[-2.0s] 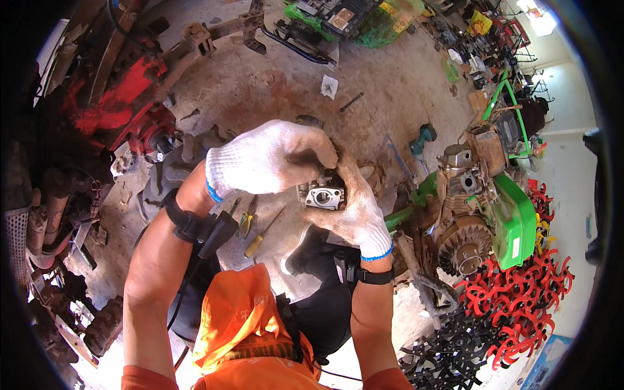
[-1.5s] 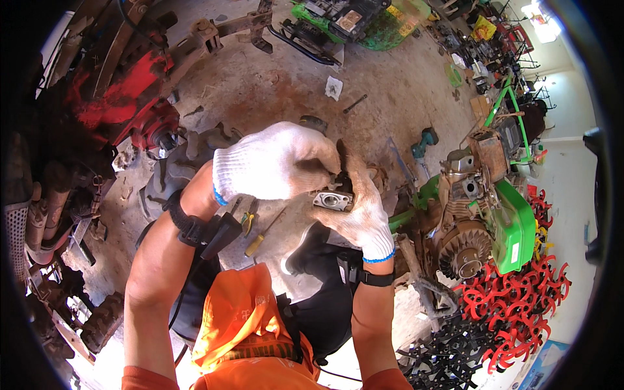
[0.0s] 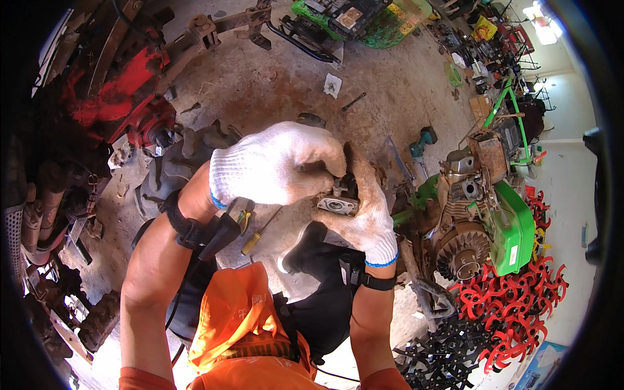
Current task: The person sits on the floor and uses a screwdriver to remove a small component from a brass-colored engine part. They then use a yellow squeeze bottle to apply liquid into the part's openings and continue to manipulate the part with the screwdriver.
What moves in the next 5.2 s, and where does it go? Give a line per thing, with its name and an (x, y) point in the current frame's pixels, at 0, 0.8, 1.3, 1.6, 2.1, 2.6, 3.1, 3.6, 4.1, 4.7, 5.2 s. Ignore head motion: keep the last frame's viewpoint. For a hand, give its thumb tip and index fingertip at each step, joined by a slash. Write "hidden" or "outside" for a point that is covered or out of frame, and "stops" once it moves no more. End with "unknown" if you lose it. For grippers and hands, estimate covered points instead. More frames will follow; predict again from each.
left hand: (326, 183)/(336, 173) (328, 187)/(336, 172) (323, 183)/(337, 173) (323, 180)/(338, 171) (324, 181)/(337, 172) (332, 180)/(329, 167) (327, 172)/(333, 164) (333, 177)/(328, 167) (324, 172)/(323, 159) (321, 171)/(327, 162) (322, 175)/(326, 164)
right hand: (315, 214)/(347, 145) (317, 213)/(349, 143) (316, 213)/(347, 144) (314, 216)/(347, 143) (315, 218)/(348, 144) (311, 217)/(341, 144) (312, 221)/(338, 147) (313, 216)/(342, 142) (309, 220)/(336, 148) stops

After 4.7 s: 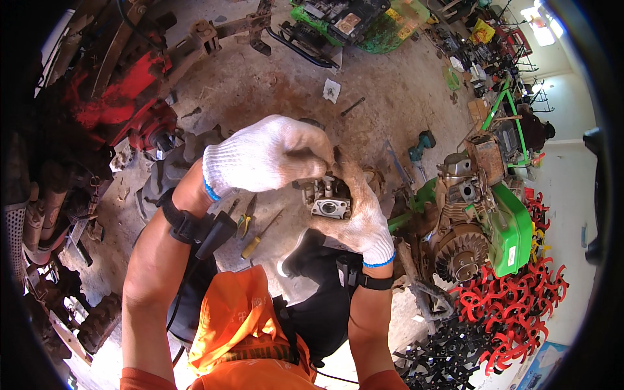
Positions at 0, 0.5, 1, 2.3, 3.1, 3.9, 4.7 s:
brass and silver carburetor: (328, 199) (328, 198) (335, 192) (360, 178) (354, 173) (346, 175) (342, 181)
left hand: (320, 175)/(325, 165) (321, 178)/(325, 168) (318, 184)/(326, 171) (312, 141)/(314, 136) (321, 148)/(326, 143) (315, 155)/(327, 146) (315, 147)/(326, 140)
right hand: (308, 224)/(334, 153) (309, 225)/(334, 156) (316, 197)/(345, 139) (340, 184)/(365, 158) (329, 184)/(382, 146) (323, 186)/(359, 153) (326, 193)/(337, 166)

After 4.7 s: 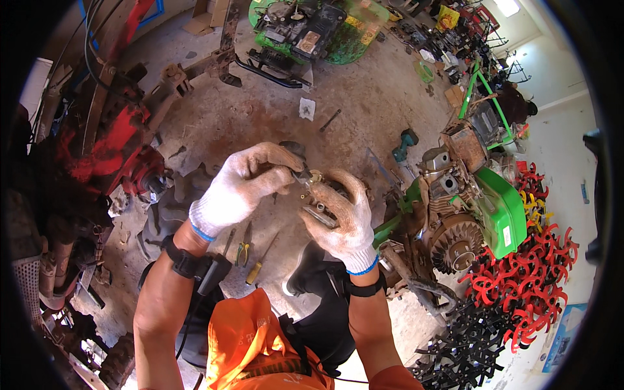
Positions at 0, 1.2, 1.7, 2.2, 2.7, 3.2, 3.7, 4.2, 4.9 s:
brass and silver carburetor: (320, 200) (322, 202) (323, 198) (320, 202) (313, 211) (313, 210) (308, 215) (303, 216) (310, 209)
left hand: (287, 175)/(297, 165) (301, 166)/(294, 174) (302, 172)/(297, 173) (298, 192)/(299, 184) (299, 199)/(299, 192) (301, 202)/(301, 193) (297, 204)/(302, 197) (298, 202)/(306, 195) (282, 167)/(286, 161)
right hand: (308, 213)/(311, 187) (305, 215)/(317, 181) (309, 212)/(327, 172) (304, 220)/(329, 164) (300, 233)/(319, 170) (296, 232)/(318, 168) (298, 237)/(304, 196) (297, 225)/(299, 192) (325, 194)/(322, 182)

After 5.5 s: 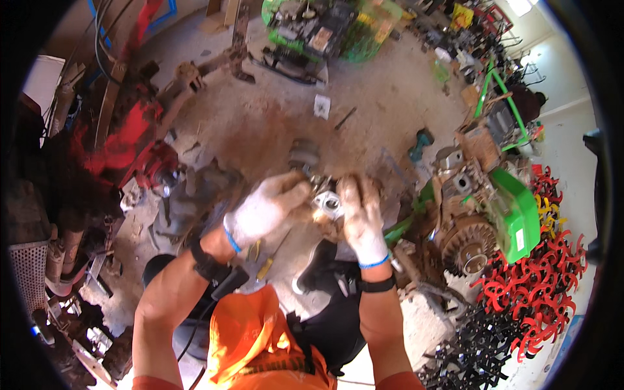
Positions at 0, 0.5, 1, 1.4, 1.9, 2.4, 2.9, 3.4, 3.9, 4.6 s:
brass and silver carburetor: (327, 202) (326, 219) (334, 226) (344, 227) (345, 223) (344, 224) (344, 222) (341, 224) (341, 221) (314, 220)
left hand: (309, 187)/(315, 192) (295, 186)/(297, 191) (270, 234)/(268, 232) (274, 231)/(271, 228) (268, 229)/(264, 223) (266, 237)/(269, 231) (269, 241)/(271, 236) (266, 235)/(267, 232) (269, 239)/(271, 237) (289, 180)/(284, 178)
right hand: (344, 179)/(330, 175) (337, 211)/(332, 199) (343, 217)/(338, 212) (359, 217)/(348, 218) (360, 212)/(349, 215) (359, 211)/(348, 213) (359, 212)/(350, 208) (356, 213)/(346, 210) (354, 212)/(346, 208) (314, 195)/(312, 183)

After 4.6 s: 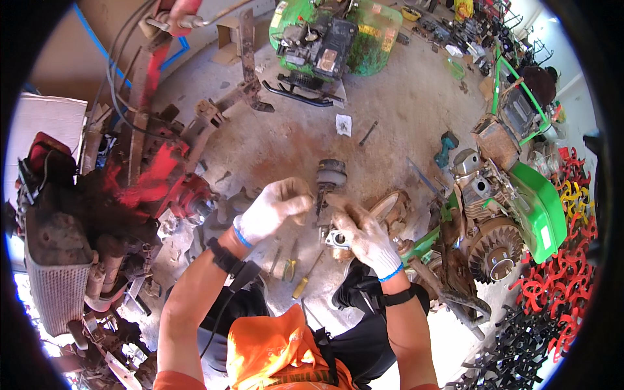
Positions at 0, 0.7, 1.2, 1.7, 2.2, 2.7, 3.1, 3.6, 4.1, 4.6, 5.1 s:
brass and silver carburetor: (338, 239) (324, 244) (325, 214) (332, 205) (334, 199) (339, 211) (348, 212) (347, 212) (346, 212) (344, 216) (335, 227)
left hand: (310, 204)/(306, 202) (295, 206)/(303, 193) (297, 197)/(303, 195) (320, 207)/(322, 207) (326, 210)/(325, 203) (323, 212)/(325, 208) (321, 220)/(332, 207) (322, 217)/(328, 206) (315, 211)/(323, 201) (311, 197)/(315, 187) (316, 201)/(319, 190)
right hand: (336, 216)/(335, 204) (321, 217)/(308, 212) (332, 188)/(326, 184) (335, 189)/(335, 182) (338, 191)/(340, 182) (343, 184)/(340, 180) (352, 183)/(350, 178) (351, 185)/(352, 178) (357, 184)/(356, 178) (353, 188)/(353, 180) (335, 202)/(336, 194)

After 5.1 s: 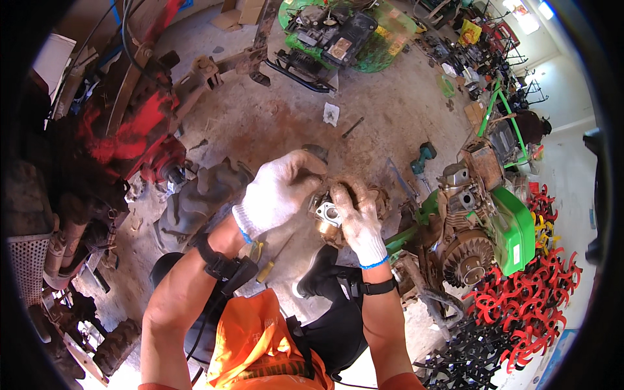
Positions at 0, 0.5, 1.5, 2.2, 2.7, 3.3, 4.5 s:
brass and silver carburetor: (329, 214) (326, 213) (332, 221) (337, 220) (340, 222) (338, 208) (338, 207)
yellow-handled screwdriver: (273, 260) (273, 260) (273, 260) (273, 260) (274, 255) (254, 162) (257, 180)
left hand: (316, 184)/(320, 174) (323, 189)/(323, 175) (317, 201)/(327, 191) (280, 239)/(276, 234) (268, 275)/(270, 268) (202, 162)/(203, 146) (188, 162)/(191, 155)
right hand: (334, 188)/(333, 181) (329, 192)/(328, 180) (332, 199)/(331, 191) (338, 198)/(335, 192) (346, 202)/(343, 197) (348, 184)/(342, 179) (347, 185)/(344, 177)

